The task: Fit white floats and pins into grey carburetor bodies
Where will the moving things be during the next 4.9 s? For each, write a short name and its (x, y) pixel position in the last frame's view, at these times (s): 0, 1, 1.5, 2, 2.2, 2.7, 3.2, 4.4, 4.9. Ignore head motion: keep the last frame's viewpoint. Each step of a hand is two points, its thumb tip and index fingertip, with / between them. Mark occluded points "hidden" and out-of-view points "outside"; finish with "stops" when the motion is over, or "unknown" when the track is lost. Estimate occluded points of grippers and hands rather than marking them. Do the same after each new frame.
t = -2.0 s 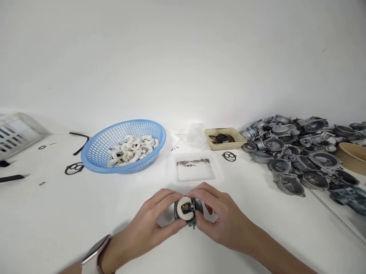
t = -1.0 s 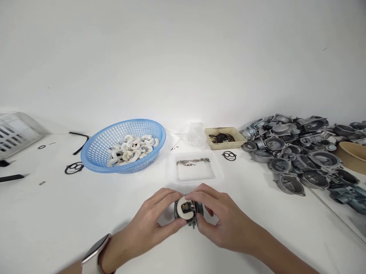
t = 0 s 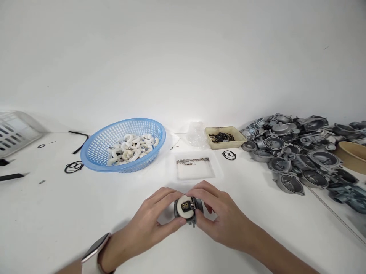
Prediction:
grey carburetor body with white float: (188, 209) (189, 208) (188, 209) (189, 208) (188, 208) (188, 208) (188, 210) (295, 230) (358, 243)
left hand: (183, 217)/(189, 197) (184, 216)/(187, 199) (183, 217)/(188, 198) (183, 216)/(187, 200) (183, 217)/(186, 200) (182, 216)/(187, 197) (178, 219)/(177, 186) unknown
right hand: (201, 210)/(186, 202) (203, 214)/(183, 204) (199, 211)/(185, 203) (202, 214)/(183, 203) (201, 213)/(183, 202) (200, 215)/(183, 201) (189, 225)/(179, 192) (315, 246)/(281, 212) unknown

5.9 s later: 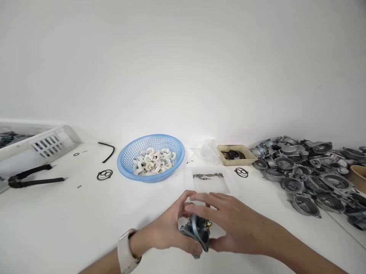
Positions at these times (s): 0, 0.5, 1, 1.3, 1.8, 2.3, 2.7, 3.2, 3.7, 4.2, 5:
grey carburetor body: (196, 231) (212, 234) (210, 231) (212, 233) (212, 234) (212, 234) (212, 233) stops
white horseshoe-shaped float: hidden hidden hidden hidden hidden hidden hidden (215, 223) (220, 196) (220, 220) (212, 229)
left hand: (203, 259)/(203, 202) (204, 273)/(207, 207) (206, 258)/(203, 221) (207, 260)/(202, 226) (208, 259)/(200, 227) (207, 257)/(200, 226) (210, 257)/(200, 226) (206, 256)/(203, 223) (203, 249)/(204, 221) (204, 251)/(202, 223) (209, 240)/(212, 213)
right hand: (210, 243)/(187, 213) (219, 245)/(215, 231) (210, 244)/(204, 219) (192, 179)/(192, 176) (155, 174)/(155, 169) (160, 170)/(161, 166) (177, 182)/(180, 182) (220, 235)/(211, 215) (223, 185)/(213, 192) (216, 212)/(214, 218) (214, 202)/(212, 209)

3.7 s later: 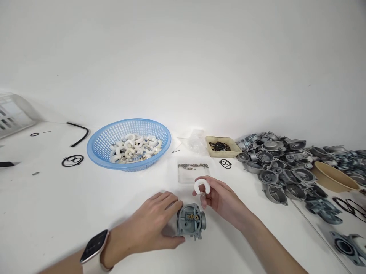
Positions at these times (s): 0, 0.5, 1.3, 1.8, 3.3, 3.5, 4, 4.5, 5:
white horseshoe-shaped float: (202, 187) (199, 212) (190, 219) stops
small metal pin: hidden hidden hidden hidden hidden hidden hidden (195, 169) (199, 206)
left hand: (180, 238)/(183, 211) (180, 240)/(181, 213) (187, 230)/(192, 204) (195, 224)/(193, 208) (188, 233)/(190, 210) (189, 236)/(190, 211) (190, 237)/(189, 213) (191, 238)/(189, 212) (185, 225)/(191, 210)
right hand: (207, 176)/(196, 183) (196, 204)/(194, 209) (196, 194)/(193, 200) (202, 193)/(201, 205) (189, 171)/(190, 167) (189, 171)/(190, 167) (188, 171)/(189, 167) (200, 170)/(198, 173) (202, 206)/(203, 206)

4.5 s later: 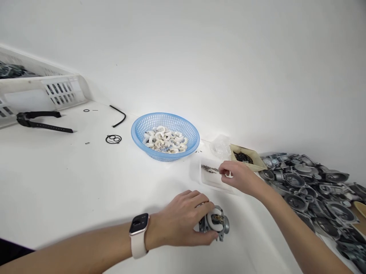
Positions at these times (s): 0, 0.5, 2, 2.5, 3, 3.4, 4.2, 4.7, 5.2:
grey carburetor body: (215, 222) (216, 220) (224, 218) (224, 218) (223, 218) (220, 219) stops
small metal pin: (220, 172) (225, 209) (224, 204) (225, 208) (228, 215) (225, 217) stops
left hand: (214, 236)/(215, 211) (209, 223)/(218, 210) (219, 219)/(221, 205) (220, 219)/(222, 206) (217, 219)/(223, 206) (212, 223)/(222, 203) (211, 227)/(221, 205) (213, 227)/(222, 204) (215, 228)/(223, 204)
right hand: (224, 175)/(222, 177) (228, 209)/(229, 210) (225, 204)/(222, 205) (227, 206)/(221, 207) (234, 203)/(225, 202) (233, 204)/(224, 203) (235, 204)/(227, 190) (236, 204)/(227, 193) (235, 219)/(227, 197)

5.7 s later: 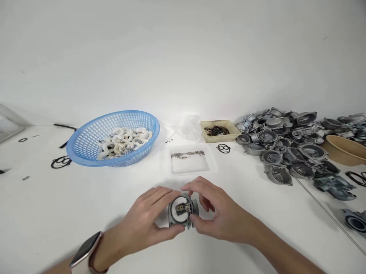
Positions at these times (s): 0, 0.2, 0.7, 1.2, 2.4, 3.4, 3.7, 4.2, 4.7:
left hand: (182, 221)/(185, 193) (181, 221)/(185, 193) (181, 220)/(185, 193) (181, 220)/(185, 195) (182, 223)/(183, 200) stops
right hand: (194, 219)/(178, 192) (196, 221)/(177, 195) (196, 219)/(177, 198) (196, 215)/(177, 199) (196, 214)/(178, 203) (196, 215)/(179, 204) (196, 215)/(179, 204) (197, 215)/(179, 201) (196, 214)/(178, 200)

